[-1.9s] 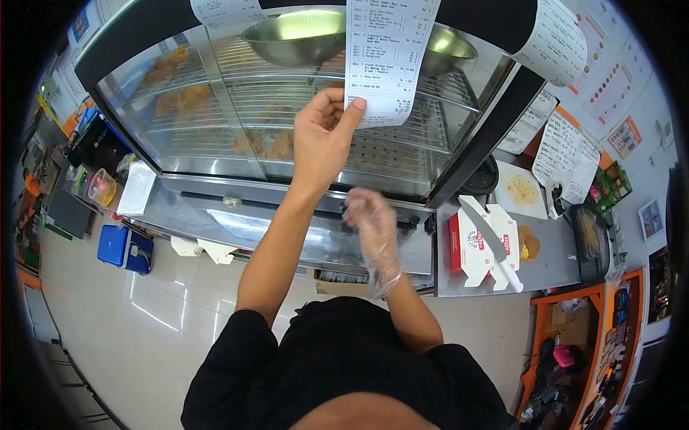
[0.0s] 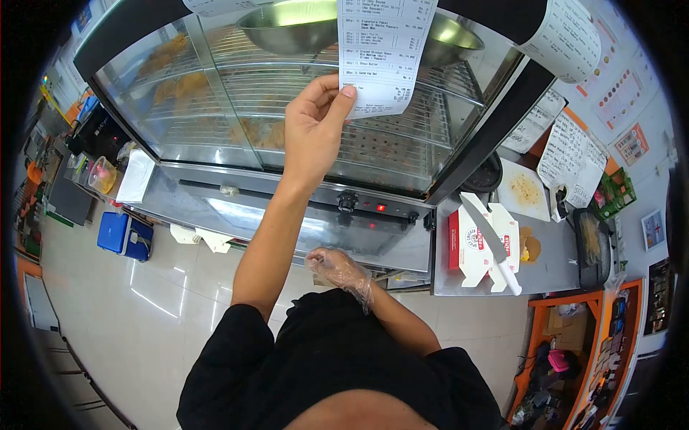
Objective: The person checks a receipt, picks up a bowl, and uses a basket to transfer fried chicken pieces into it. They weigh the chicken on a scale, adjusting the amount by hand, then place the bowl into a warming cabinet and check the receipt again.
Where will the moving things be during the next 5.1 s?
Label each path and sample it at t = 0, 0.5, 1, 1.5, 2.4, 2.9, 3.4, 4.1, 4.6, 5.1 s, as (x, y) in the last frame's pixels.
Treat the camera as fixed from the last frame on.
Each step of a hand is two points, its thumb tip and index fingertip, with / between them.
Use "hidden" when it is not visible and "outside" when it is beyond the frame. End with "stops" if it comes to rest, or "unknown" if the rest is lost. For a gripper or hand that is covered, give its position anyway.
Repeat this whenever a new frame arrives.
long printed receipt: hidden (386, 55) (390, 57) (384, 58) (386, 44) (385, 45) (386, 41) (386, 24) stops
right hand: (311, 265)/(311, 259) (319, 255)/(319, 251) (330, 247)/(330, 246) (337, 249)/(336, 252) (338, 249)/(337, 251) (344, 240)/(336, 250) (346, 237)/(336, 248) stops

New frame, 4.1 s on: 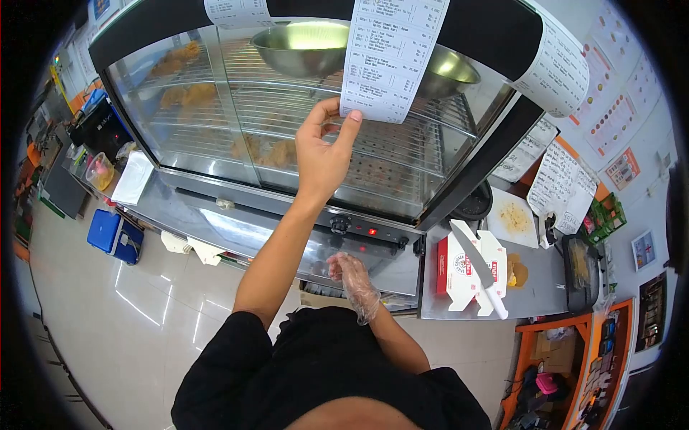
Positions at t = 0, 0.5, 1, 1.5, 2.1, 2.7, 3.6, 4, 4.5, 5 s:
long printed receipt: (392, 58) (392, 56) (394, 58) (395, 61) (387, 37) stops
sliding glass cabinet door: (357, 153) (357, 153) (357, 153) (357, 153) (357, 153) (357, 153) (326, 132) (302, 130) (248, 123) (223, 114)
left hand: (358, 112)/(353, 105) (354, 109)/(349, 103) (354, 109)/(352, 105) (353, 109)/(352, 111) (334, 128)/(319, 112) (285, 290)/(279, 284) (325, 184)/(288, 149) (335, 202)/(314, 165) (320, 206)/(308, 167) (328, 205)/(313, 163)
right hand: (340, 254)/(330, 264) (339, 254)/(330, 264) (338, 253)/(328, 264) (336, 254)/(327, 265) (337, 264)/(328, 274) (337, 297)/(336, 294) (389, 205)/(397, 204) (393, 200)/(414, 194) (380, 189)/(411, 186) (331, 195)/(351, 171)

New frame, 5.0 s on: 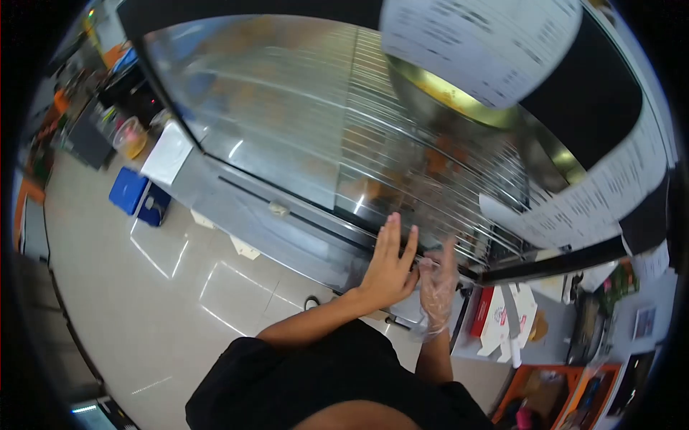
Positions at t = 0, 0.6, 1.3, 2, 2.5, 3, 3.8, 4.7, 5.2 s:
steel mixing bowl: (551, 159) (539, 148) (528, 243) (139, 233) (81, 194) (78, 136) (97, 105) stops
sliding glass cabinet door: (323, 150) (327, 135) (296, 141) (127, 171) hidden hidden hidden hidden hidden
wire fry basket with red handle: hidden hidden hidden (75, 108) (75, 108) (75, 108) (69, 108) (65, 104) (83, 93)
batch of fried chicken pieces: hidden hidden hidden hidden (75, 111) (75, 111) (69, 110) (65, 107) (82, 95)
pile of fried crumbs: hidden hidden hidden (148, 243) (88, 201) (81, 140) (100, 108) stops
left hand: (419, 272)/(420, 231) (414, 240)/(390, 201) (408, 245)/(379, 199) (138, 273)/(142, 271) (104, 297)/(107, 298) (63, 191)/(65, 192) (53, 126)/(54, 127) (50, 128)/(51, 128) (65, 125)/(66, 124)
right hand: (425, 262)/(449, 239) (484, 147)/(507, 137) (549, 324)/(552, 299) (127, 255)/(124, 248) (77, 199)/(76, 194) (71, 144)/(71, 141) (72, 114)/(74, 114) (75, 119)/(76, 121) (78, 116)/(79, 118)

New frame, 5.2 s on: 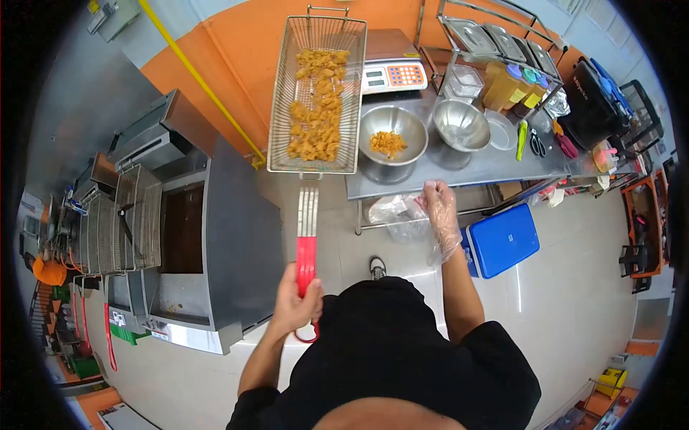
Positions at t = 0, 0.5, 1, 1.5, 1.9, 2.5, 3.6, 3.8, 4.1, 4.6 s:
steel mixing bowl: (391, 137) (391, 137) (433, 172) (454, 281) (419, 328) (203, 402) (94, 335) (92, 325) (88, 311) (100, 310)
wire fry basket with red handle: (317, 97) (328, 66) (324, 117) (388, 137) (387, 161) stops
batch of fried chicken pieces: (317, 107) (327, 69) (331, 126) (394, 137) (379, 174) stops
pile of fried crumbs: (388, 144) (388, 144) (425, 176) (448, 280) (416, 318) (210, 399) (99, 337) (95, 325) (93, 311) hidden
left hand: (319, 281)/(313, 274) (375, 226)/(366, 222) (353, 263)/(344, 262) (397, 252)/(394, 251) (379, 273)/(387, 263) (180, 412)/(183, 408) (92, 345)/(92, 341) (88, 333)/(87, 328) (84, 321)/(84, 315) (98, 316)/(96, 315)
right hand: (426, 180)/(424, 190) (432, 129)/(441, 131) (453, 196)/(451, 185) (457, 313)/(462, 301) (422, 355)/(424, 343) (206, 404)/(201, 393) (100, 338)/(104, 337) (110, 341)/(113, 341) (126, 361)/(131, 362) (138, 377)/(141, 377)

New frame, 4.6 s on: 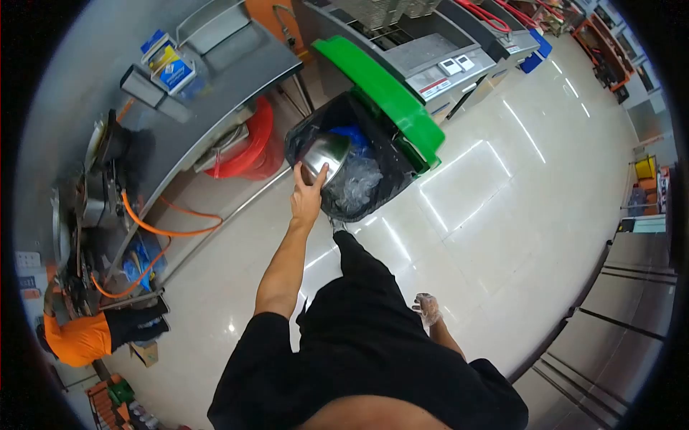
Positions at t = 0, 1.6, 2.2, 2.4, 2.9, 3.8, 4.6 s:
steel mixing bowl: (324, 157) hidden (520, 36) outside outside outside outside
left hand: (310, 190)/(325, 166) (525, 72)/(517, 73) (524, 43)/(516, 38) (516, 2)/outside outside outside outside
right hand: (414, 297)/(414, 295) (573, 79)/(568, 81) outside outside outside outside outside

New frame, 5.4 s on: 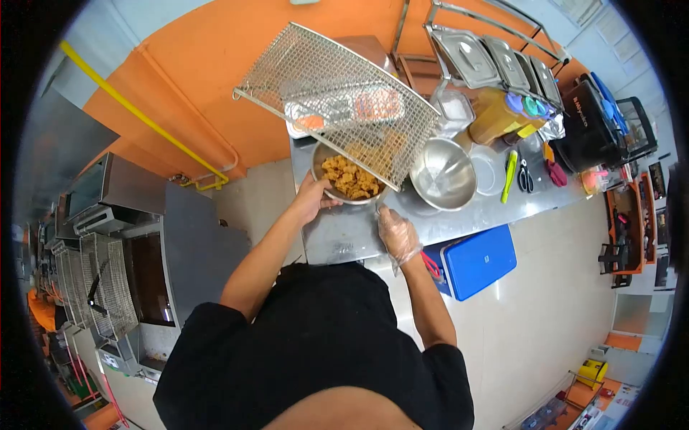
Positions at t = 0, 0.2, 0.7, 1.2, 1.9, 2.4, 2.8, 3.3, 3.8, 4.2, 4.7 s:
steel mixing bowl: (350, 171) (351, 170) (356, 167) (371, 172) (356, 181) (356, 181) (356, 181) (356, 181) (354, 179) (364, 174) (364, 174)
wire fry basket with red handle: (339, 105) (339, 98) (376, 71) (397, 76) (138, 269) (133, 324) (121, 308) (128, 281) stops
batch of fried chicken pieces: (352, 174) (353, 174) (362, 170) (370, 175) (351, 188) (351, 188) (351, 188) (351, 188) (346, 178) (363, 176) (363, 176)
clear round plastic container: (486, 172) (486, 172) (486, 172) (486, 172) (486, 172) (486, 172) (486, 172) (486, 172) (486, 172) (486, 172) (450, 106)
left hand: (330, 183)/(327, 167) (331, 191)/(328, 177) (338, 195)/(336, 181) (352, 197)/(346, 183) (230, 342)/(234, 327) outside outside/(145, 425) (134, 425)/(126, 407) (152, 407)/(149, 399) (269, 303)/(278, 297) (266, 257)/(270, 257)
right hand: (383, 217)/(382, 208) (383, 224)/(381, 212) (387, 199)/(392, 194) (412, 208)/(413, 201) (208, 409)/(221, 405) (151, 412)/(161, 418) (120, 390)/(125, 393) (112, 370)/(114, 369) (339, 197)/(343, 188) (499, 181)/(503, 188) (477, 125)/(476, 116)

